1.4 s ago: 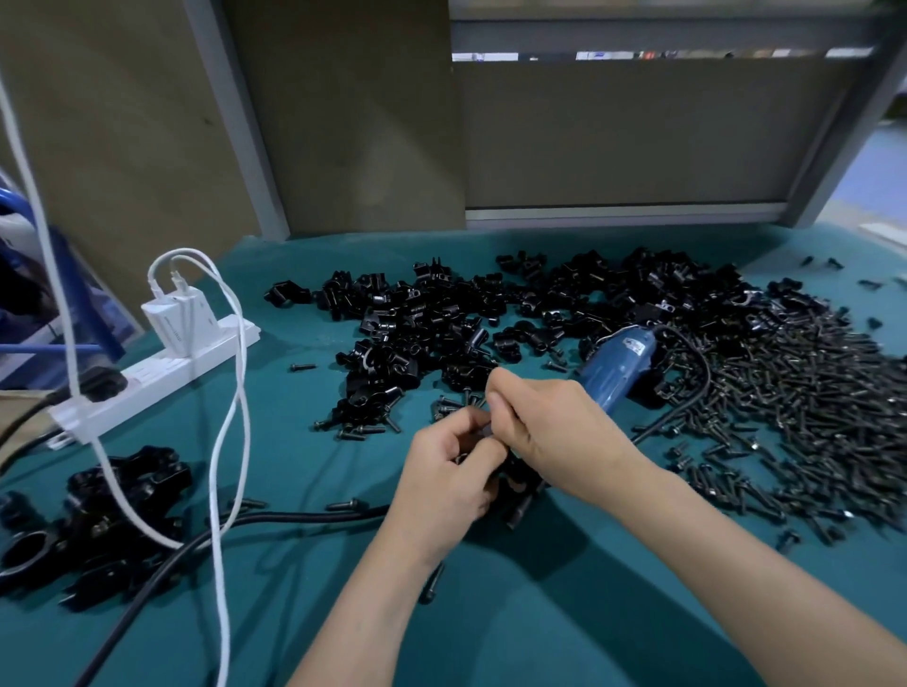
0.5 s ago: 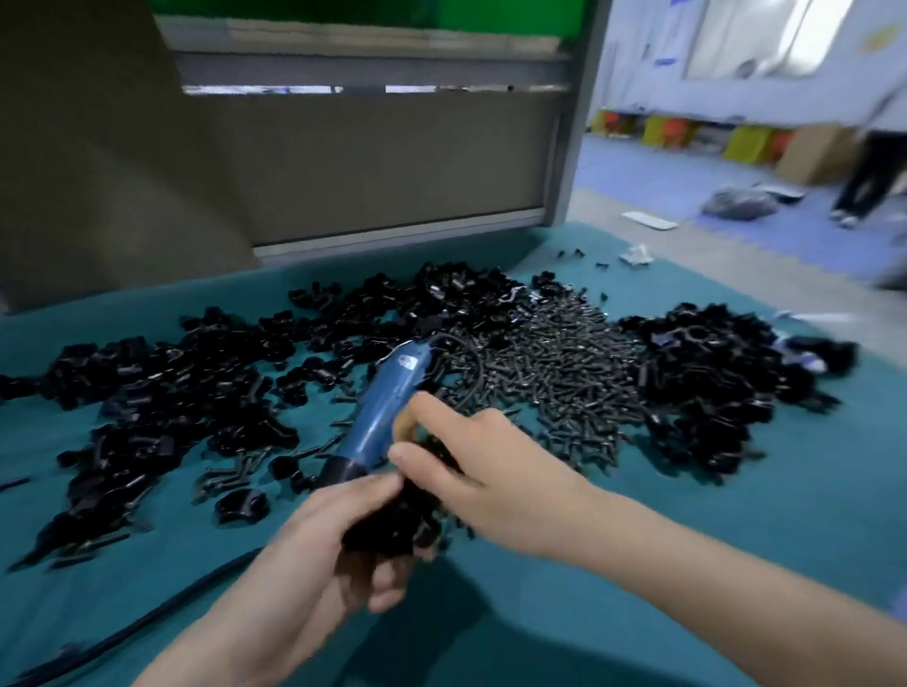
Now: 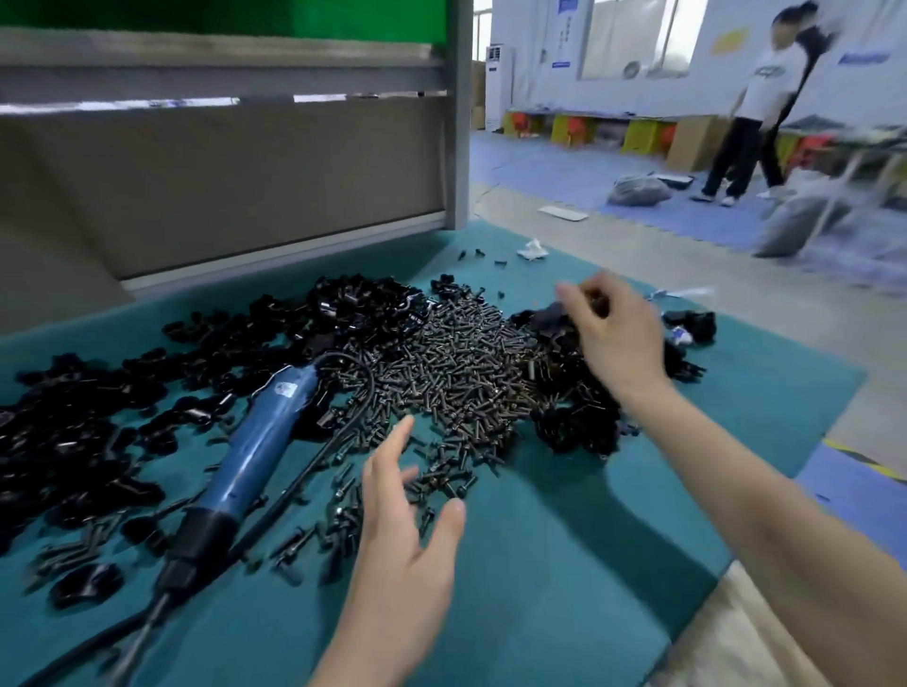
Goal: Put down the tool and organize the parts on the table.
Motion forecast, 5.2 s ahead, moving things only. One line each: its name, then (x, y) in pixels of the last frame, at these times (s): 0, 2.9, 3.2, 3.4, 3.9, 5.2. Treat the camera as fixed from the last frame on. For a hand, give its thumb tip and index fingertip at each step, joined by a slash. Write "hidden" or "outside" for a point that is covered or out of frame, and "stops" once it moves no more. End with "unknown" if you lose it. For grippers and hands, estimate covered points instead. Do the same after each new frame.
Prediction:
black clamp body: hidden hidden hidden hidden (298, 491) (310, 474)
small black clamp cap: hidden hidden hidden hidden (350, 407) (313, 450)

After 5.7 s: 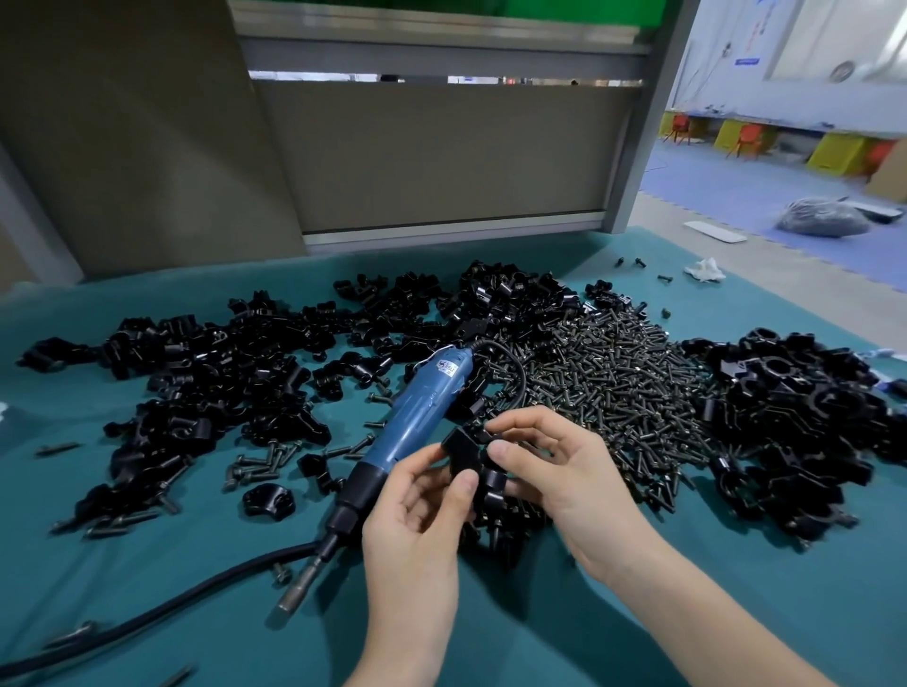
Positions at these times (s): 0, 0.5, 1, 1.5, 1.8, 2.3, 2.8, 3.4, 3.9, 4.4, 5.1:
black clamp body: (469, 459) (433, 479) (430, 489) (425, 485) (437, 482) (446, 473) (454, 462) (458, 462) (462, 467) (476, 495) (446, 526)
small black clamp cap: (478, 435) (475, 455) (469, 449) (490, 428) (476, 457) (476, 450) (467, 454) (469, 452) (467, 457) (488, 487) (458, 516)
left hand: (472, 475)/(453, 443) (455, 477)/(453, 439) (454, 482)/(449, 437) (452, 487)/(443, 432) (460, 481)/(441, 437) (476, 477)/(459, 427) (464, 470)/(438, 423) (477, 476)/(454, 422) (483, 483)/(468, 435) (493, 519)/(480, 474) (456, 554)/(448, 503)
right hand: (484, 449)/(485, 432) (489, 455)/(483, 434) (486, 458)/(478, 432) (500, 445)/(486, 425) (491, 463)/(478, 434) (471, 484)/(464, 425) (471, 499)/(449, 434) (479, 490)/(464, 437) (481, 481)/(463, 441) (490, 518)/(466, 471) (464, 545)/(455, 494)

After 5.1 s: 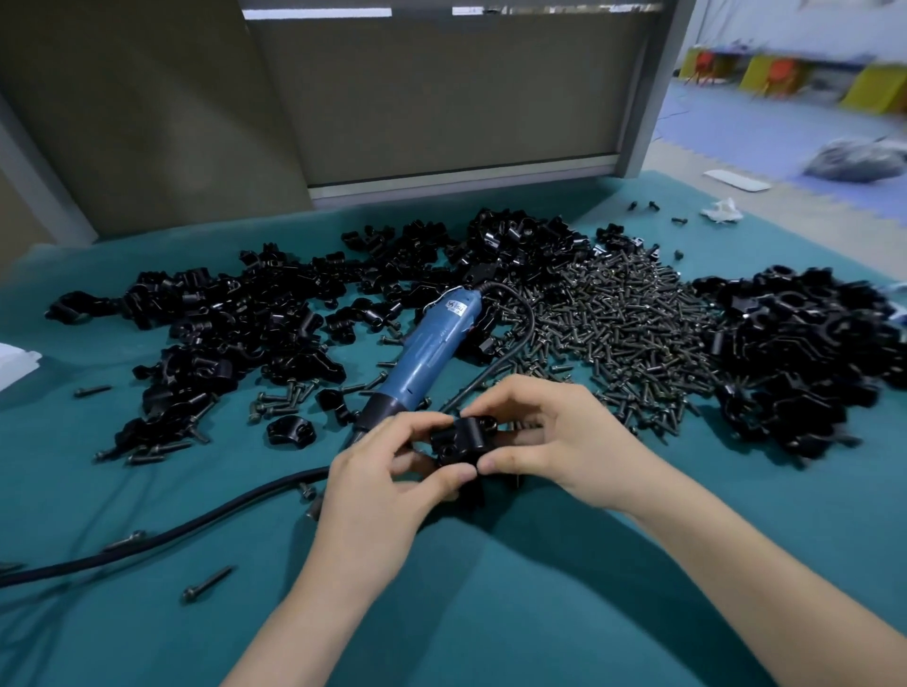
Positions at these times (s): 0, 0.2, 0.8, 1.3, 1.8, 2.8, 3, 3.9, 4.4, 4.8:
dark metal screw: hidden hidden hidden hidden (499, 415) hidden hidden (495, 440) (496, 436) hidden
left hand: (468, 471)/(459, 424) (472, 474)/(459, 424) (467, 479)/(461, 430) (472, 481)/(464, 430) (473, 477)/(464, 434) (478, 473)/(468, 435) (469, 468)/(459, 432) (475, 473)/(475, 440) (476, 468)/(477, 440) (476, 474)/(483, 435)
right hand: (475, 463)/(466, 415) (473, 464)/(474, 419) (612, 344)/(584, 326) (605, 367)/(604, 369) (493, 397)/(501, 410) (455, 406)/(486, 431) (457, 387)/(452, 441) (471, 417)/(486, 411) (476, 412)/(484, 421) (577, 352)/(562, 354)

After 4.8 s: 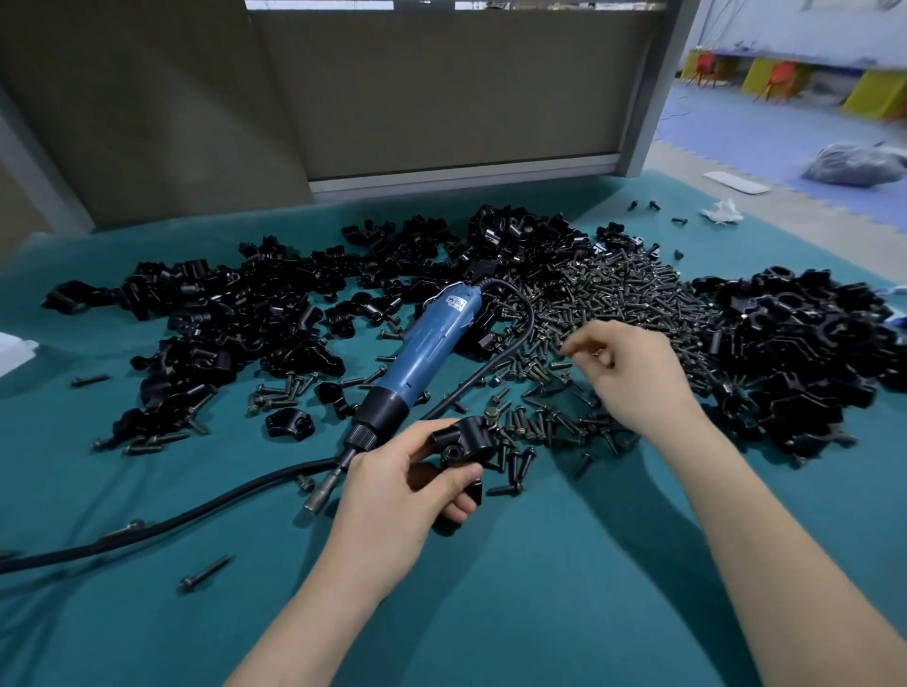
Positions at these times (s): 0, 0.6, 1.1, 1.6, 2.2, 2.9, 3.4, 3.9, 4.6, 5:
blue electric screwdriver: (418, 357) (418, 357) (418, 357) (418, 357) (418, 357) (418, 357) (418, 357) (419, 340) (473, 180) (432, 180)
black clamp body: (461, 448) (463, 447) (462, 447) (464, 445) (455, 448) (458, 449) (453, 443) (459, 450) (315, 428) (313, 422)
small black clamp cap: (473, 438) (476, 438) (475, 437) (476, 434) (467, 440) (470, 443) (465, 432) (472, 439) (324, 417) (322, 409)
dark metal screw: hidden hidden (524, 389) (523, 348) (452, 433) (451, 434) (459, 438) (469, 442) (319, 423) (314, 411)
left hand: (474, 469)/(482, 429) (474, 467)/(483, 430) (477, 466)/(480, 435) (478, 463)/(483, 430) (476, 462)/(478, 440) (483, 462)/(475, 415) (481, 456)/(473, 423) (483, 460)/(478, 420) (339, 437)/(329, 399) (341, 423)/(328, 396)
right hand: (576, 349)/(561, 351) (555, 373)/(547, 374) (536, 388)/(530, 379) (536, 345)/(508, 337) (456, 427)/(440, 420) (454, 427)/(442, 425) (427, 353)/(433, 365) (391, 324)/(422, 331) (506, 51)/(441, 107) (413, 48)/(411, 79)

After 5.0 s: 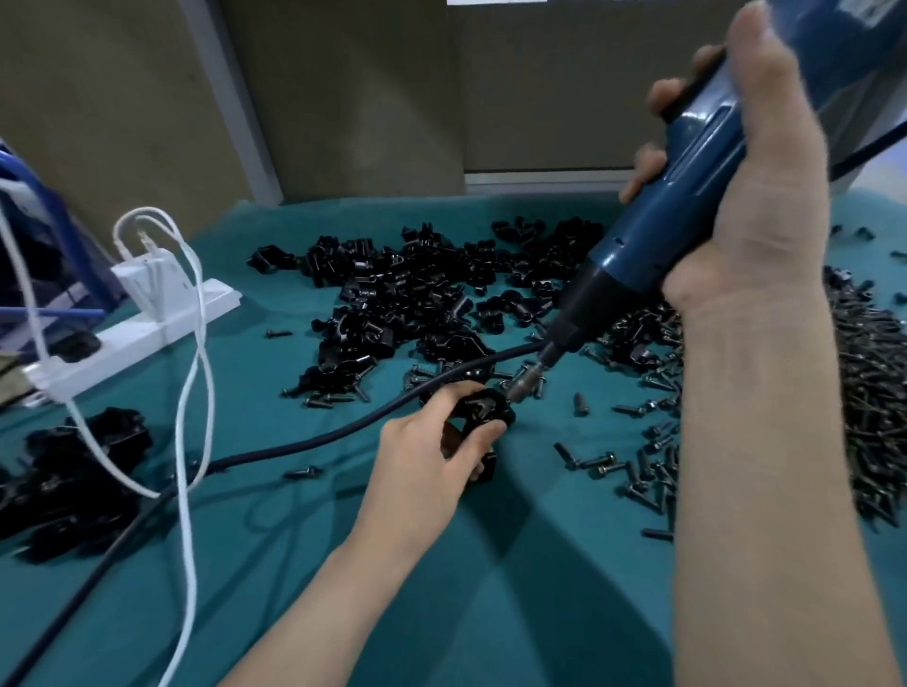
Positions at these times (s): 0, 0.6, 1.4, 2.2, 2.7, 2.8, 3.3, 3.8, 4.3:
blue electric screwdriver: (680, 191) (653, 189) (647, 185) (634, 183) (613, 192) (612, 192) (588, 195) (670, 189) (654, 204)
black clamp body: (480, 416) (486, 422) (481, 419) (483, 422) (482, 423) (483, 423) (481, 422) (450, 411) (468, 430)
small black clamp cap: (490, 407) (499, 414) (495, 409) (497, 413) (498, 414) (498, 414) (496, 415) (466, 401) (482, 422)
left hand: (507, 424)/(498, 394) (509, 425)/(506, 399) (504, 416)/(495, 392) (509, 429)/(492, 399) (510, 429)/(497, 399) (512, 430)/(498, 398) (509, 431)/(497, 403) (486, 409)/(485, 378) (504, 436)/(504, 425)
right hand: (710, 46)/(683, 79) (663, 46)/(642, 81) (655, 70)/(630, 88) (637, 53)/(606, 80) (610, 64)/(592, 90) (607, 68)/(589, 93) (553, 84)/(556, 107) (685, 75)/(663, 92) (674, 80)/(652, 105)

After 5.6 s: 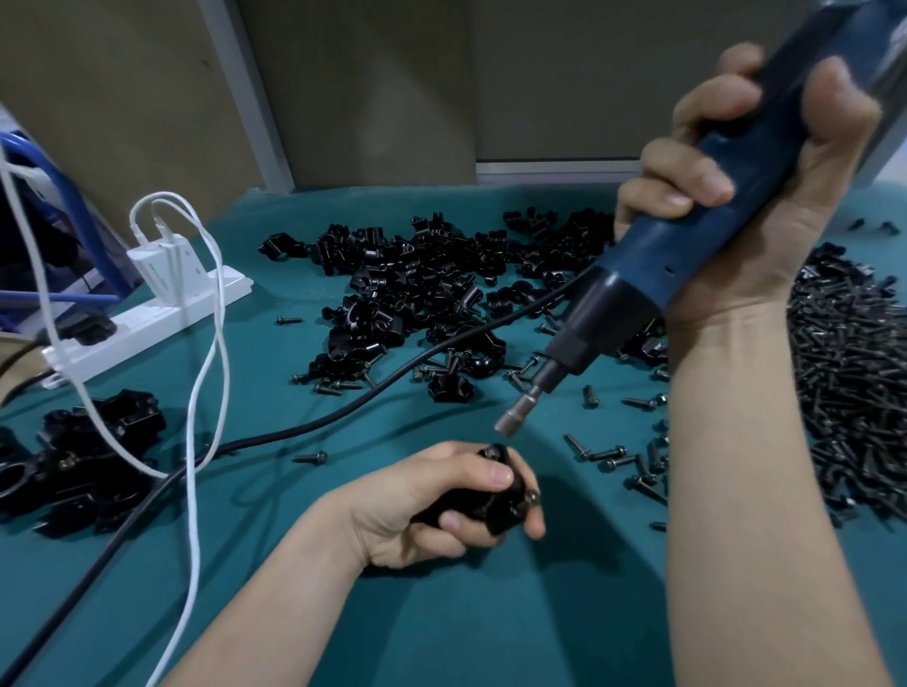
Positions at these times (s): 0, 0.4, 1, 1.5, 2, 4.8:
blue electric screwdriver: (716, 198) (731, 191) (681, 213) (681, 214) (675, 213) (720, 248)
black clamp body: (485, 499) (456, 446) (456, 453) (453, 459) (452, 462) (515, 467)
small black clamp cap: (505, 497) (477, 442) (478, 451) (471, 458) (470, 460) (541, 461)
dark metal screw: (531, 499) (498, 433) (498, 448) (489, 454) (487, 455) (516, 427)
left hand: (524, 487)/(534, 495) (482, 418)/(499, 431) (479, 424)/(490, 445) (481, 432)/(491, 462) (481, 437)/(484, 462) (519, 432)/(549, 417)
right hand: (779, 68)/(707, 71) (821, 69)/(736, 79) (754, 104)/(688, 115) (703, 122)/(649, 124) (693, 122)/(641, 126) (781, 137)/(727, 137)

